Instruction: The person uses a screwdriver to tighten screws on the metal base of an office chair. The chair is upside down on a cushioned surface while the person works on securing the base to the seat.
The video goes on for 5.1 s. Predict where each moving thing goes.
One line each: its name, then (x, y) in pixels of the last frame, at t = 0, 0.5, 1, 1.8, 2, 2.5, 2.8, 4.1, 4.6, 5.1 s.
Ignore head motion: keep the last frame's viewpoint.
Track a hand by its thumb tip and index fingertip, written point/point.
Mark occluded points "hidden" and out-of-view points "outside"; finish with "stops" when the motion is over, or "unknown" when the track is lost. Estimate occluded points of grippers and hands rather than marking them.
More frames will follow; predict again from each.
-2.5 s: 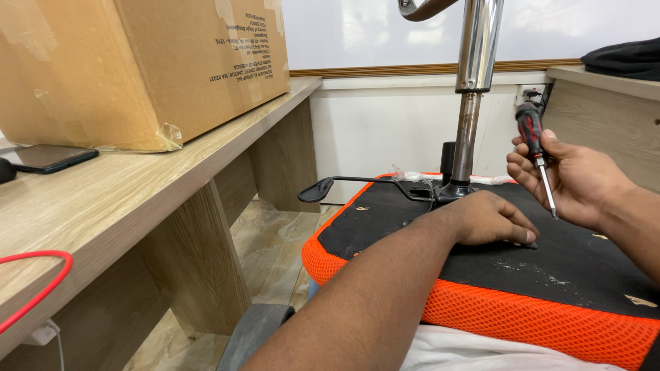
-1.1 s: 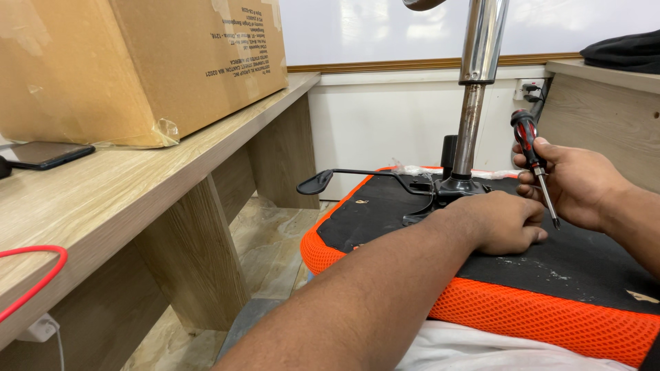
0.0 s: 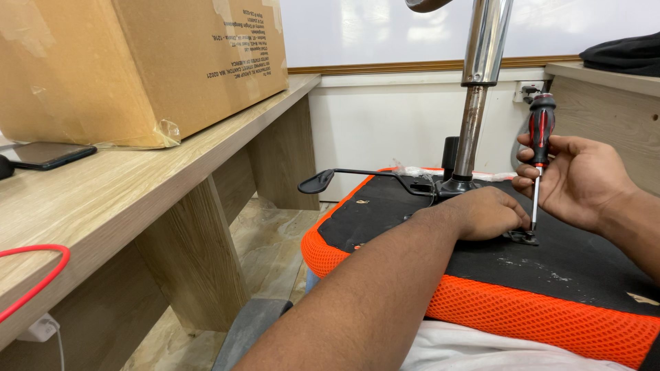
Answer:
red and black screwdriver: (539, 155) (542, 153) (545, 152) (538, 153) (546, 157) (529, 155) (523, 155) (511, 158) (520, 156) (517, 157)
left hand: (516, 223)/(529, 228) (509, 221)/(528, 222) (530, 216)/(524, 218) (533, 219)/(524, 220) (532, 221)/(523, 220) (531, 224)/(522, 220) (525, 224)/(522, 221) (520, 232)/(519, 231) stops
right hand: (556, 139)/(520, 137) (561, 135)/(524, 132) (563, 134)/(532, 131) (531, 125)/(509, 134) (525, 137)/(518, 149) (520, 145)/(513, 151) (532, 132)/(507, 144) (512, 142)/(496, 151) (526, 134)/(507, 146) (531, 137)/(503, 151)

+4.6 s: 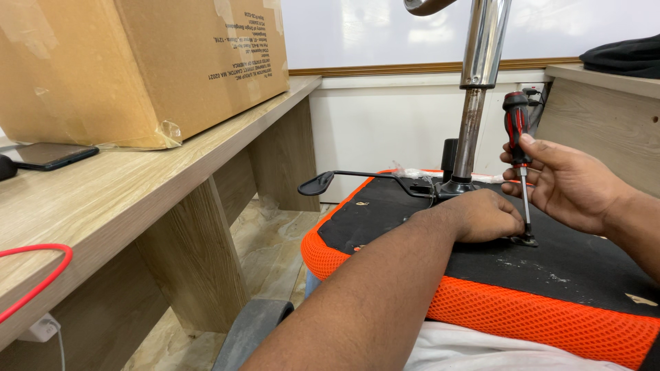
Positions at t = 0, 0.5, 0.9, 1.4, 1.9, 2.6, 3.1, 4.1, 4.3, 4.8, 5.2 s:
red and black screwdriver: (521, 158) (517, 159) (518, 159) (519, 162) (522, 161) (537, 164) (538, 162) (561, 157) stops
left hand: (520, 233)/(520, 232) (522, 233)/(520, 231) (516, 236)/(523, 225) (533, 243)/(520, 236) (534, 245)/(518, 238) (538, 248)/(517, 240) (536, 242)/(524, 232) (542, 245)/(519, 240) (549, 241)/(517, 235) (537, 243)/(520, 236) (532, 235)/(518, 234)
right hand: (527, 136)/(507, 148) (531, 138)/(503, 153) (523, 142)/(510, 154) (526, 142)/(510, 156) (540, 145)/(511, 153) (544, 133)/(519, 153) (542, 132)/(519, 152) (569, 128)/(544, 145) (569, 128)/(544, 146) (563, 129)/(542, 145) (560, 128)/(539, 145)

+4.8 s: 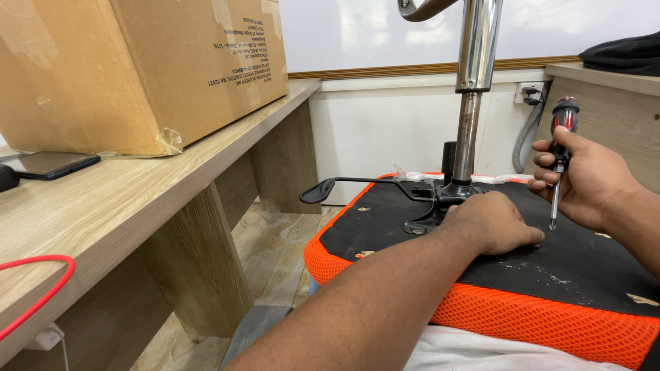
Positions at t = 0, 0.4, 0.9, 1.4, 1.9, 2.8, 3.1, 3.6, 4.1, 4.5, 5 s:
left hand: (539, 245)/(521, 238) (534, 237)/(520, 236) (527, 224)/(509, 227) (508, 216)/(498, 224) (481, 203)/(461, 216) (433, 226)/(418, 223) (433, 229)/(416, 228) (428, 230)/(409, 228) (424, 226)/(407, 226) stops
right hand: (563, 130)/(542, 146) (560, 129)/(539, 147) (559, 130)/(538, 148) (558, 131)/(537, 150) (553, 131)/(534, 152) (550, 135)/(533, 155) stops

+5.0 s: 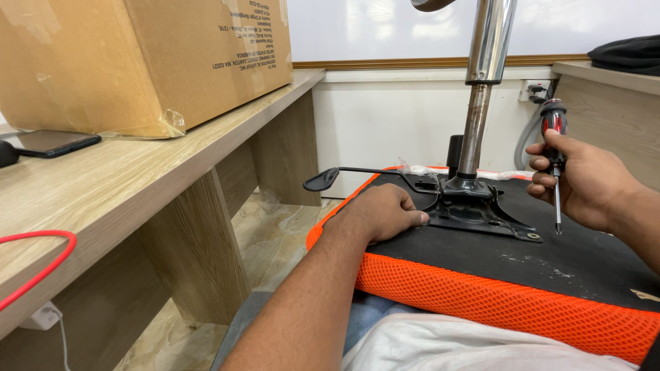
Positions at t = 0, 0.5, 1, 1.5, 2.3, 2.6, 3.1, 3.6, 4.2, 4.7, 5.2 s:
red and black screwdriver: (556, 162) (554, 162) (554, 162) (554, 161) (567, 174) (572, 179) (568, 187) (565, 183) (480, 141) stops
orange and black office chair: (472, 205) (472, 205) (472, 205) (472, 205) (494, 203) (500, 204) stops
left hand: (425, 222)/(408, 220) (420, 221)/(407, 217) (421, 212)/(414, 211) (420, 219)/(423, 211) (416, 210)/(420, 205) (411, 208)/(419, 204) (436, 206)/(450, 195) (444, 189)/(437, 186) (445, 213)/(451, 203) (450, 216)/(447, 207) (447, 216)/(440, 209)
right hand: (554, 130)/(535, 152) (552, 132)/(532, 154) (553, 132)/(532, 155) (552, 130)/(532, 153) (566, 142)/(545, 164) (573, 149)/(552, 170) (562, 158)/(544, 178) (560, 153)/(538, 172) (481, 129)/(470, 122) (463, 170)/(459, 167) (457, 168)/(449, 167)

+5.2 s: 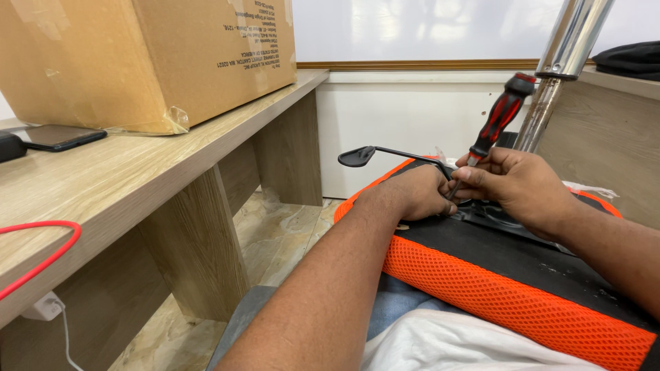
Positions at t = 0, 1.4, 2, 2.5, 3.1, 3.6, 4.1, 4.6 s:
red and black screwdriver: (485, 142) (513, 140) (514, 140) (513, 140) (523, 141) (525, 141) (525, 137) (513, 139)
left hand: (453, 217)/(446, 209) (456, 207)/(454, 201) (457, 208)/(456, 204) (454, 209)/(455, 205) (461, 217)/(467, 201) (455, 207)/(447, 205) (463, 203)/(446, 205) (444, 198)/(448, 197)
right hand: (464, 169)/(456, 168) (492, 164)/(485, 163) (493, 161)/(486, 161) (492, 163)/(484, 163) (500, 160)/(495, 159) (502, 161)/(498, 160) (499, 159)/(494, 158) (489, 163)/(481, 163)

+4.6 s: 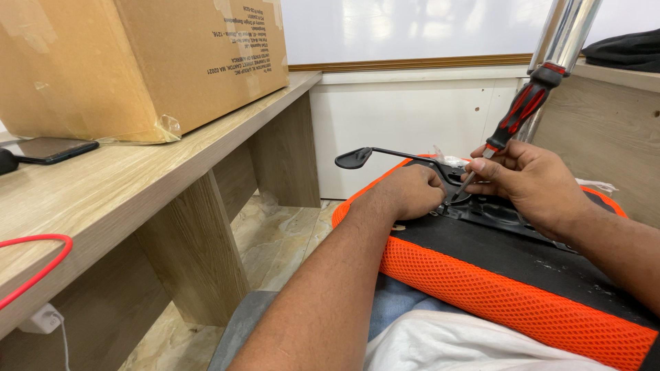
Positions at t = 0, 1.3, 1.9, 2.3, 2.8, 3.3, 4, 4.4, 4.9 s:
red and black screwdriver: (501, 135) (462, 130) (456, 132) (461, 130) (464, 127) (467, 129) (474, 130) (482, 130) (506, 121)
left hand: (436, 197)/(441, 196) (453, 214)/(435, 211) (455, 213)/(437, 212) (453, 212)/(441, 204) (455, 214)/(438, 209) (452, 211)/(446, 202) (459, 217)/(438, 205) (461, 215)/(439, 205) (449, 211)/(449, 206)
right hand: (479, 160)/(471, 160) (447, 162)/(437, 166) (447, 169)/(444, 173) (467, 128)/(449, 140) (456, 136)/(460, 134) (456, 133)/(458, 129) (464, 134)/(462, 120) (487, 130)/(473, 123) (503, 119)/(508, 109)

